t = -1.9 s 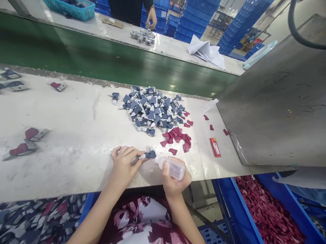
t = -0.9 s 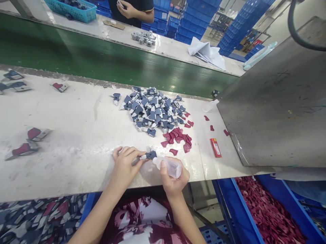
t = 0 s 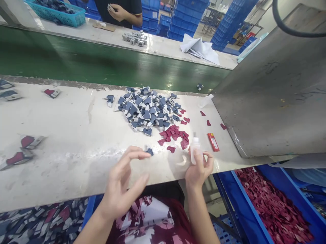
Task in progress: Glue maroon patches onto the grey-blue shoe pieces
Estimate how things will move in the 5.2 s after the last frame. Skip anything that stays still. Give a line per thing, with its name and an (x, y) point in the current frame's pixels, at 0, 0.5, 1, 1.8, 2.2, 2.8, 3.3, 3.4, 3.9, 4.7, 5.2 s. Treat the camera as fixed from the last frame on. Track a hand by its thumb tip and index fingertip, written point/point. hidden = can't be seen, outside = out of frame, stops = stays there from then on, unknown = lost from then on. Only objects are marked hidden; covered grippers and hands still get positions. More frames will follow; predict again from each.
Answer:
translucent glue bottle: (196, 150) (206, 140) stops
grey-blue shoe piece: (148, 152) (148, 152) (148, 152) (146, 153) (147, 153) (150, 157) (148, 158) (148, 158) (149, 163) (94, 151) (52, 147)
maroon patch: (184, 144) (184, 144) (185, 143) (149, 154) (149, 153) (152, 160) (151, 160) (150, 161) (150, 163) (96, 151) (80, 150)
right hand: (197, 151)/(201, 155) (199, 140)/(216, 140) (184, 144)/(185, 146) (149, 153)/(151, 154) (150, 154)/(151, 156) (155, 158)/(151, 154) (153, 161)/(149, 155) (153, 160)/(149, 155) (145, 169)/(150, 156) (145, 160)/(142, 147) (189, 139)/(193, 135)

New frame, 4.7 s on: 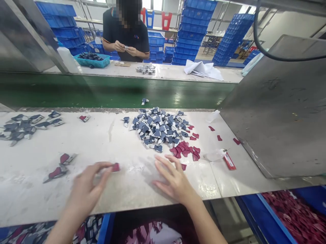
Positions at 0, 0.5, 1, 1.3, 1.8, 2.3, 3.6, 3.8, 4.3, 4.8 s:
translucent glue bottle: (214, 155) (217, 156) (218, 162) (218, 176) (188, 181) (183, 180) (186, 184) (183, 183) stops
grey-blue shoe piece: (113, 167) (82, 163) stops
maroon patch: (115, 167) (103, 166) (89, 164) (81, 164) stops
grey-blue shoe piece: (145, 101) (145, 101) (138, 97) (150, 150) (160, 172) stops
left hand: (113, 169)/(114, 168) (119, 105)/(114, 106) (135, 96)/(131, 100) (141, 143)/(141, 144) (160, 176)/(160, 172) (160, 175)/(160, 173) (160, 175)/(160, 173) (160, 176)/(160, 173) stops
right hand: (158, 177)/(155, 165) (200, 156)/(204, 151) (204, 161)/(215, 154) (207, 169)/(215, 159) (178, 178)/(180, 171) (176, 176)/(177, 171) (180, 179)/(179, 175) (175, 178)/(175, 174) (173, 177)/(173, 173) (176, 178)/(175, 175)

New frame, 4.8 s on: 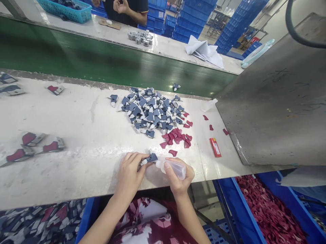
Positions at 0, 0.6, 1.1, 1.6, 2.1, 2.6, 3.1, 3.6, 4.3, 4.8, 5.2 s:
translucent glue bottle: (172, 167) (190, 160) (206, 149) stops
grey-blue shoe piece: (150, 159) (149, 158) (148, 156) (148, 156) (148, 156) (148, 155) (147, 155) (150, 154) (152, 152) (153, 153) (156, 160)
grey-blue shoe piece: (176, 87) (176, 87) (176, 87) (160, 75) (164, 102) hidden hidden hidden hidden hidden hidden
maroon patch: hidden hidden hidden hidden hidden hidden (177, 138) (177, 141) (155, 154) (156, 154) (158, 165)
left hand: (146, 161)/(149, 158) (149, 160)/(148, 157) (154, 82)/(149, 76) (157, 82)/(157, 76) (154, 109)/(157, 106) (148, 159)/(149, 154) (146, 158)/(147, 154) (149, 156)/(148, 151) (150, 158)/(147, 150) (153, 159)/(149, 151) (154, 166)/(153, 157)
right hand: (166, 164)/(165, 161) (185, 157)/(187, 154) (205, 148)/(224, 152) (192, 150)/(185, 134) (192, 145)/(184, 138) (186, 138)/(183, 136) (177, 134)/(178, 130) (177, 140)/(178, 143) (157, 155)/(158, 153) (158, 157)/(158, 157) (161, 163)/(158, 156)

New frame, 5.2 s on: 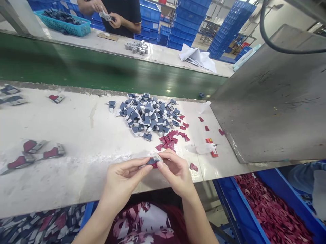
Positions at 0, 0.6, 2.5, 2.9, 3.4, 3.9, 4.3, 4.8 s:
translucent glue bottle: (205, 148) (205, 148) (202, 150) (208, 159) (198, 154) (201, 159) (200, 171) (167, 168)
grey-blue shoe piece: (152, 161) (153, 161) hidden hidden hidden (61, 134) stops
maroon patch: (154, 165) hidden hidden hidden hidden (59, 133) stops
grey-blue shoe piece: hidden hidden hidden hidden hidden (176, 100) (142, 158) (141, 157)
left hand: (151, 166)/(150, 158) (152, 169)/(150, 162) (101, 86)/(102, 79) (160, 86)/(165, 81) (169, 101)/(162, 103) (172, 105)/(173, 107) (144, 151)/(147, 156) (140, 160)/(142, 156)
right hand: (158, 164)/(154, 157) (156, 162)/(152, 156) (193, 154)/(195, 147) (197, 166)/(202, 153) (187, 161)/(193, 149) (191, 161)/(199, 154) (192, 170)/(203, 165) (158, 166)/(164, 159)

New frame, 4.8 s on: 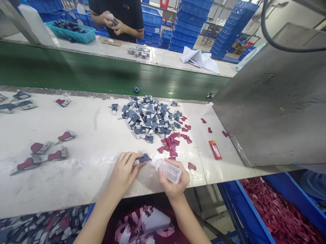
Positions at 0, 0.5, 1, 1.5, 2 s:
right hand: (160, 169)/(165, 162) (158, 164)/(162, 159) (160, 163)/(162, 159) (164, 165)/(165, 163) (155, 167)/(158, 163)

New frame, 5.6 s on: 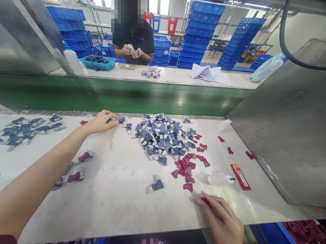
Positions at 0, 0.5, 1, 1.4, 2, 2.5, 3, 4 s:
grey-blue shoe piece: (156, 186) (155, 185) (159, 186) (158, 187) (158, 187) (158, 189) (162, 196) (162, 202)
maroon patch: (201, 201) (188, 190) (164, 193) (158, 190) (159, 191) (158, 197) (163, 204) (161, 210)
left hand: (120, 124)/(118, 120) (159, 200)/(156, 183) (156, 193)/(157, 186) (157, 194)/(157, 187) (156, 193)/(157, 187) (156, 195)/(159, 189) (162, 203)/(161, 194) (162, 211)/(164, 201)
right hand: (203, 203)/(202, 196) (188, 197)/(186, 192) (168, 194)/(167, 192) (163, 191)/(163, 190) (162, 193)/(162, 193) (163, 191)/(159, 186) (169, 199)/(161, 191) (168, 199)/(164, 194)

